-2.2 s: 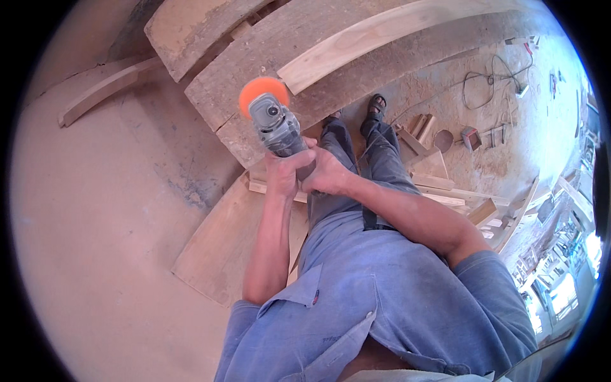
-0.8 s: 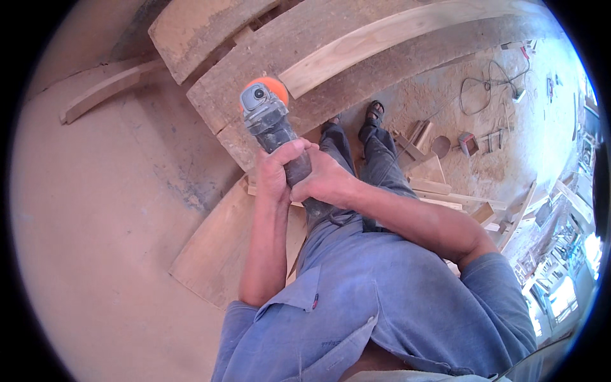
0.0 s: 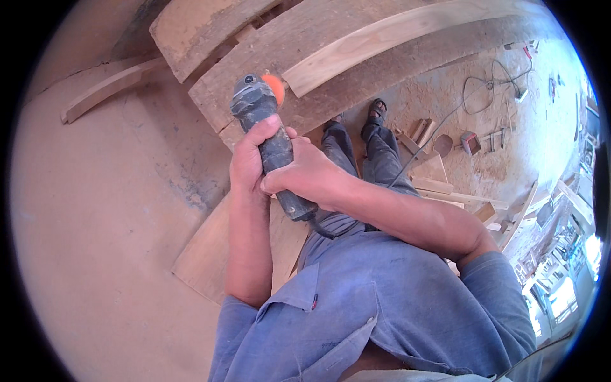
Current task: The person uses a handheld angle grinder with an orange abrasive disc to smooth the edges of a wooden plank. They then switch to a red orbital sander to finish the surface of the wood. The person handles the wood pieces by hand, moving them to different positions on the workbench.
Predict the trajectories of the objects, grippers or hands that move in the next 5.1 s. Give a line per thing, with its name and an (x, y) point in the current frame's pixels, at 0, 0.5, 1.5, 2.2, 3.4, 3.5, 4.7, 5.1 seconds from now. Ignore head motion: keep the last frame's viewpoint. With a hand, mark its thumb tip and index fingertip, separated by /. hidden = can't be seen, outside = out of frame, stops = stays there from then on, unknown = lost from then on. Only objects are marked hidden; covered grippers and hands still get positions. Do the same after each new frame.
angle grinder with orange disc: (267, 138) (265, 141) (268, 142) (278, 136) (309, 134) (327, 126) (465, 209) (474, 190)
long pale wooden plank: (403, 27) (403, 27) (403, 27) (403, 27) (403, 27) (403, 27) (403, 27) (464, 9)
left hand: (271, 119)/(278, 121) (259, 110)/(274, 115) (264, 121)/(277, 124) (299, 145)/(304, 144) (332, 168)/(322, 140) (341, 168)/(331, 136) (273, 77)/(268, 72) (289, 112)/(296, 115)
right hand: (266, 184)/(283, 145) (248, 178)/(266, 149) (263, 187)/(290, 142) (295, 199)/(303, 145) (316, 187)/(317, 149) (329, 181)/(330, 145) (446, 207)/(448, 204) (460, 187)/(460, 186)

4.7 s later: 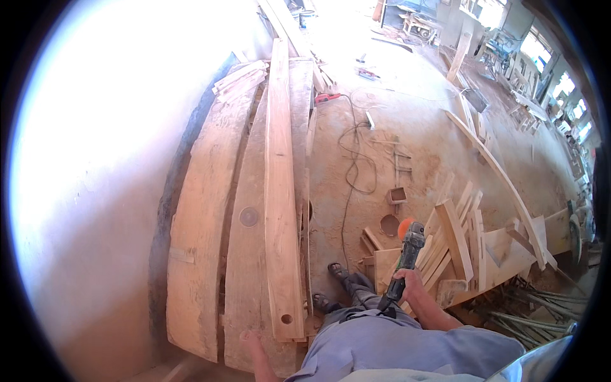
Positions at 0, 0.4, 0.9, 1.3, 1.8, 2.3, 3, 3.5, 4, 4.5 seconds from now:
angle grinder with orange disc: (408, 256) (391, 247) (366, 218) (361, 224) (355, 238) (342, 248) (297, 351) (297, 351) (297, 352) (286, 356)
long pale wooden plank: (279, 172) (270, 180) (267, 177) (261, 180) (257, 186) (253, 197) (245, 299) stops
left hand: (257, 329)/(254, 327) (284, 335)/(291, 332) (276, 337)/(288, 332) (266, 337)/(275, 340) (264, 346)/(267, 343) (263, 344)/(264, 343) (319, 339)/(303, 337) (318, 343)/(303, 341) (318, 345)/(303, 342) (308, 349)/(294, 347)
right hand: (396, 274)/(398, 270) (383, 261)/(384, 260) (361, 236)/(362, 232) (357, 247)/(359, 240) (355, 262)/(357, 255) (350, 275)/(348, 264) (326, 354)/(305, 345) (326, 357)/(307, 348) (323, 359)/(306, 349) (309, 366)/(295, 354)

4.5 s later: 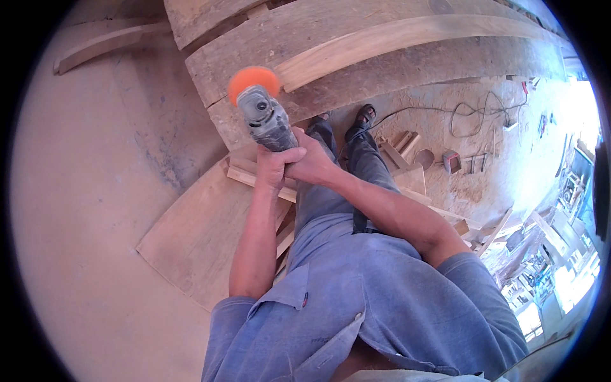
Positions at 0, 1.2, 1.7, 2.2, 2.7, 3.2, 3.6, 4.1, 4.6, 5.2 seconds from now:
angle grinder with orange disc: (269, 125) (267, 133) (262, 128) (260, 127) (252, 137) (270, 143) (274, 134) (272, 133) (259, 130) (267, 127)
left hand: (302, 152)/(289, 128) (277, 129)/(288, 129) (270, 126)/(280, 128) (266, 127)/(275, 128) (258, 142)/(268, 141) (303, 167)/(295, 142) (306, 163)/(299, 139) (301, 162)/(294, 137) (293, 156)/(286, 133) (295, 154)/(294, 133)
right hand: (275, 167)/(277, 134) (268, 183)/(278, 164) (257, 180)/(264, 166) (250, 183)/(257, 167) (248, 192)/(256, 169) (291, 192)/(285, 148) (292, 182)/(286, 142) (287, 176)/(283, 137) (280, 178)/(276, 136) (284, 180)/(283, 134)

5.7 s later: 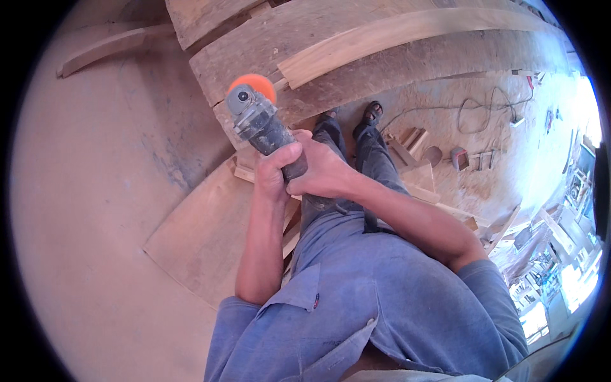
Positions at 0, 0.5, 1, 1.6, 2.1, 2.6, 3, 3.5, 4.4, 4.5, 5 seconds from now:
angle grinder with orange disc: (265, 132) (274, 126) (261, 130) (247, 123) (240, 112) (247, 138) (264, 143) (265, 139) (281, 125) (281, 125) (277, 130)
left hand: (296, 148)/(297, 132) (287, 124)/(295, 124) (258, 108)/(271, 112) (237, 91)/(259, 103) (238, 79)/(259, 90) (234, 119)/(256, 122) (256, 120)/(271, 119) (282, 149)/(285, 140) (310, 152)/(301, 127) (310, 152)/(301, 125) (309, 157)/(299, 131)
right hand: (293, 186)/(290, 140) (275, 178)/(280, 156) (246, 163)/(254, 152) (219, 137)/(233, 130) (212, 118)/(216, 120) (231, 171)/(252, 148) (249, 173)/(255, 162) (284, 195)/(286, 150) (297, 171)/(291, 131) (294, 168)/(289, 128) (290, 171)/(289, 131)

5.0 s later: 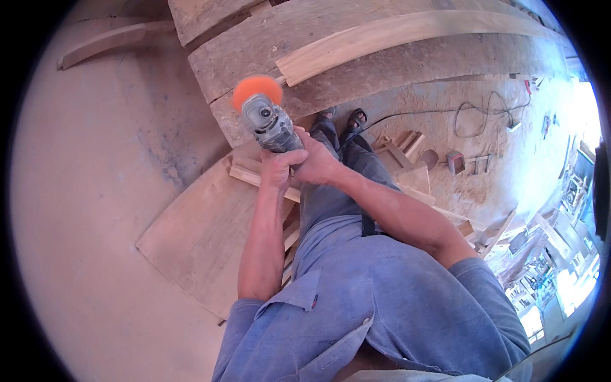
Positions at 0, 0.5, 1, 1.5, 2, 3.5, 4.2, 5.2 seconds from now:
left hand: (305, 155)/(296, 129) (298, 155)/(289, 128) (298, 146)/(291, 123) (305, 152)/(301, 132) (299, 142)/(297, 128) (267, 125)/(274, 123) (287, 144)/(291, 139) (302, 151)/(295, 132)
right hand: (285, 170)/(286, 130) (283, 170)/(281, 127) (282, 168)/(282, 126) (292, 175)/(292, 133) (291, 180)/(288, 132) (269, 181)/(274, 164) (285, 190)/(292, 146) (288, 176)/(289, 133)

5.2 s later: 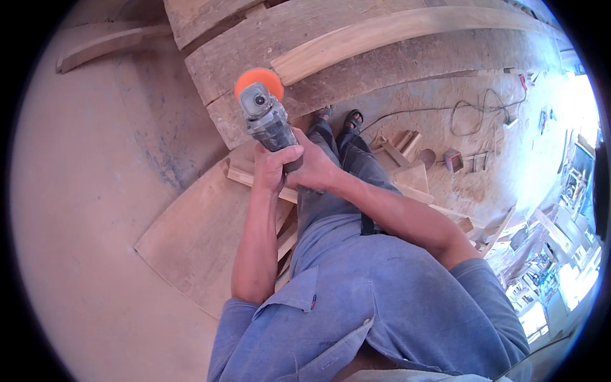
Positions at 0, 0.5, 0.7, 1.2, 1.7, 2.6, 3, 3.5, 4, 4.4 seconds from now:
angle grinder with orange disc: (271, 127) (273, 125) (272, 125) (265, 121) (263, 123) (242, 128) (262, 125) (268, 132) (275, 122) (264, 145)
left hand: (298, 149)/(291, 130) (303, 152)/(292, 126) (303, 151)/(292, 126) (294, 143)/(289, 127) (262, 110)/(273, 113) (221, 109)/(249, 113) (257, 124)/(273, 122) (298, 150)/(290, 132) (305, 147)/(295, 125) (298, 165)/(287, 139)
right hand: (284, 175)/(285, 132) (284, 168)/(283, 128) (284, 167)/(284, 127) (284, 171)/(288, 133) (267, 167)/(282, 144) (233, 163)/(260, 123) (264, 180)/(280, 135) (294, 182)/(286, 132) (292, 168)/(288, 125) (305, 187)/(285, 146)

